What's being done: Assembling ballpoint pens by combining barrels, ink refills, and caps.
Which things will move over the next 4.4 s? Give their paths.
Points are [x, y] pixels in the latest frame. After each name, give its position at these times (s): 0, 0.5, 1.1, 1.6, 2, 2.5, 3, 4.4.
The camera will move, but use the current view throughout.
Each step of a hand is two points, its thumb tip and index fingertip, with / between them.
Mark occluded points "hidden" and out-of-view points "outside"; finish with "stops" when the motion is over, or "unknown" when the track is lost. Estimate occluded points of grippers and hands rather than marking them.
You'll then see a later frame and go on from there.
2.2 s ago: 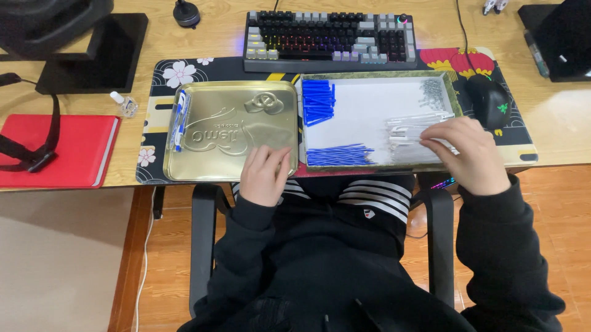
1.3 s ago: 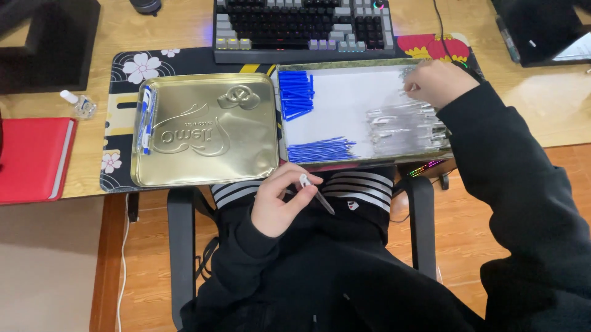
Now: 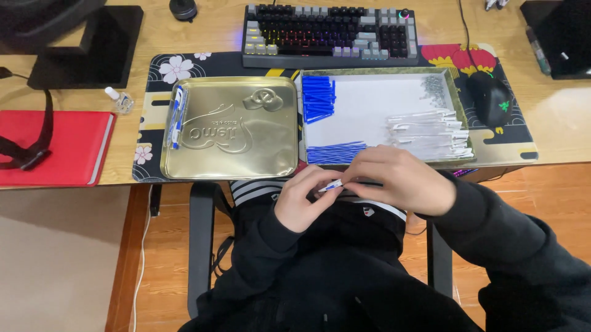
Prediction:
clear pen barrel with white clip: [330, 186] [329, 186] [318, 182] [318, 183] [321, 180] [305, 171] [309, 181] [307, 177]
thin blue ink refill: hidden hidden hidden [329, 146] [327, 145] [345, 139] [348, 162] hidden
left hand: [339, 188]/[343, 175] [338, 189]/[339, 175] [329, 183]/[334, 171] [326, 183]/[332, 171] [330, 183]/[335, 170] [312, 169]/[320, 154] [324, 175]/[330, 171] [319, 174]/[323, 167]
right hand: [349, 185]/[344, 183] [346, 180]/[341, 175] [327, 149]/[329, 143] [328, 145]/[327, 144] [328, 144]/[325, 142] [346, 137]/[342, 112] [372, 141]/[371, 132] [328, 122]/[330, 119]

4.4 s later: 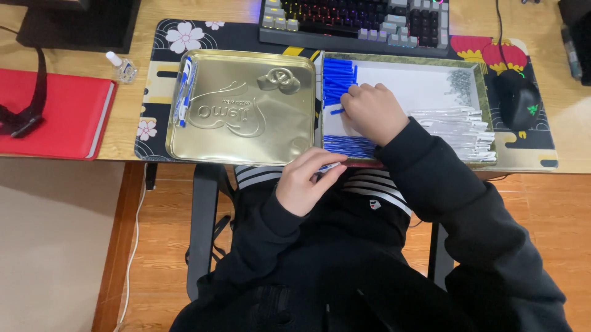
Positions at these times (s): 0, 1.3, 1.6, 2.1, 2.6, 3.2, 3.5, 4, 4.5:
clear pen barrel with white clip: [328, 168] [335, 173] [338, 176] [332, 175] [339, 182] [341, 187] [344, 187] [353, 189] [366, 180]
blue pen cap: [338, 111] [369, 172] [373, 171] [357, 169] [367, 177] [369, 183] [365, 184] hidden hidden
left hand: [342, 166]/[347, 159] [348, 174]/[350, 163] [352, 176]/[355, 165] [348, 174]/[350, 163] [356, 182]/[360, 171] [359, 188]/[364, 176] [360, 186]/[363, 175] [363, 193]/[361, 162] [356, 184]/[358, 174]
right hand: [347, 109]/[349, 105] [356, 175]/[348, 172] [366, 175]/[358, 170] [372, 169]/[361, 166] [378, 174]/[375, 170] [378, 183]/[378, 177] [370, 185]/[369, 178] [366, 190]/[358, 182] [385, 180]/[387, 170]

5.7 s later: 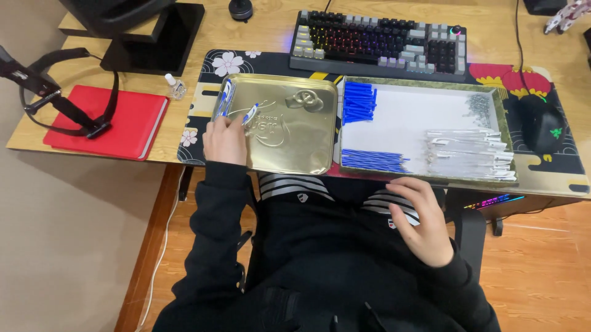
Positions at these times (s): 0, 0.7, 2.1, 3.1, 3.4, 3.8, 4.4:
clear pen barrel with white clip: [248, 116] [231, 104] [234, 101] [234, 100] [234, 99] [236, 98] [236, 104]
left hand: [241, 130]/[241, 121] [235, 122]/[235, 120] [251, 122]/[236, 109] [256, 121]/[238, 103] [256, 119]/[238, 101] [259, 124]/[241, 102] [317, 159]/[312, 134]
right hand: [393, 203]/[389, 183] [496, 169]/[485, 170] [453, 66]/[452, 70] [431, 82]/[433, 69] [433, 87]/[431, 73] [435, 82]/[432, 69] [439, 87]/[435, 71]

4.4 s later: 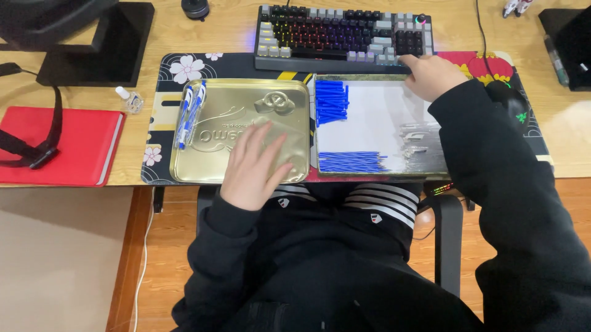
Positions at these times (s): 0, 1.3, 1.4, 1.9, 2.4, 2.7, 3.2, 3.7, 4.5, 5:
clear pen barrel with white clip: hidden [430, 134] [430, 133] [357, 205] [366, 188] [368, 193] [369, 193] [367, 199] [360, 192] [363, 199]
left hand: [291, 163]/[283, 136] [323, 184]/[334, 174] [323, 184]/[333, 174] [366, 215]/[366, 187] [364, 210]/[370, 196] [361, 211]/[366, 197] [362, 207]/[369, 182] [362, 202]/[371, 192] [358, 201]/[365, 185] [361, 204]/[370, 188]
right hand: [408, 75]/[402, 58] [421, 136]/[420, 131] [423, 135]/[421, 130] [361, 211]/[360, 202] [432, 109]/[429, 105] [435, 106]/[437, 104] [445, 105]/[447, 103] [386, 196]/[378, 191] [362, 148]/[352, 140] [332, 158]/[332, 156]

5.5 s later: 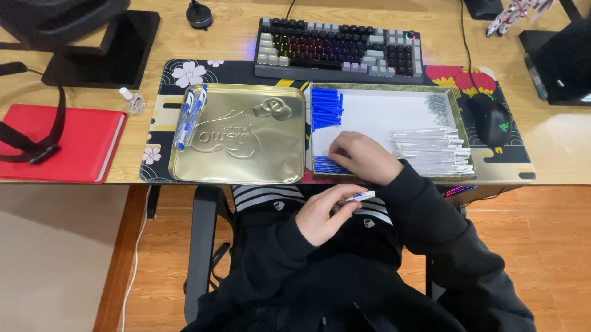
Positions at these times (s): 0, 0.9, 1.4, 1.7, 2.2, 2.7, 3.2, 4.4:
clear pen barrel with white clip: [358, 197] [331, 179] [324, 190] [324, 190] [321, 186] [320, 187] [323, 190] [328, 194]
thin blue ink refill: [340, 158] [381, 142] [363, 166] [365, 165] hidden hidden hidden hidden
left hand: [356, 203]/[365, 188] [337, 185]/[343, 163] [340, 185]/[338, 179] [340, 185]/[340, 180] [336, 183]/[328, 164] [336, 183]/[329, 165] [340, 187]/[336, 170] [345, 191]/[345, 182]
right hand: [330, 156]/[330, 154] [376, 130]/[375, 107] [386, 139]/[392, 133] [390, 141]/[398, 137] [350, 131]/[342, 111] [340, 139]/[340, 114] [338, 142]/[335, 122] [343, 123]/[344, 121]

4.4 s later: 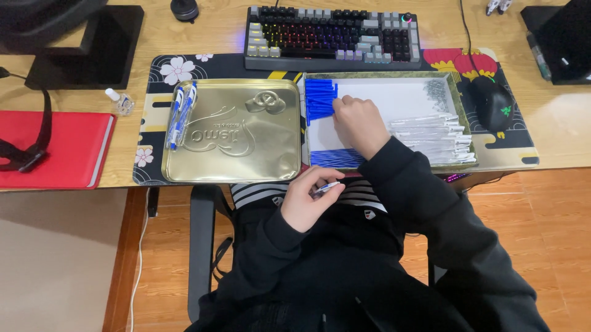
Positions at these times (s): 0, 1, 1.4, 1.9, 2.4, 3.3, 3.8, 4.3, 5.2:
clear pen barrel with white clip: [325, 188] [336, 195] [346, 201] [346, 200] [346, 196] [346, 199] [360, 198] [366, 205] [375, 217]
blue pen cap: [336, 93] [350, 189] [369, 197] [375, 193] [371, 191] [361, 197] [379, 196] hidden hidden
left hand: [342, 185]/[341, 176] [355, 194]/[356, 188] [361, 203]/[364, 194] [361, 201]/[365, 191] [361, 197]/[363, 189] [357, 201]/[360, 192] [362, 207]/[364, 189] [365, 207]/[370, 198] [370, 219]/[374, 209]
right hand: [338, 114]/[339, 111] [358, 203]/[357, 185] [367, 200]/[363, 193] [380, 192]/[377, 185] [374, 195]/[379, 178] [366, 201]/[360, 196] [373, 200]/[376, 189] [351, 223]/[363, 171] [354, 237]/[361, 186]

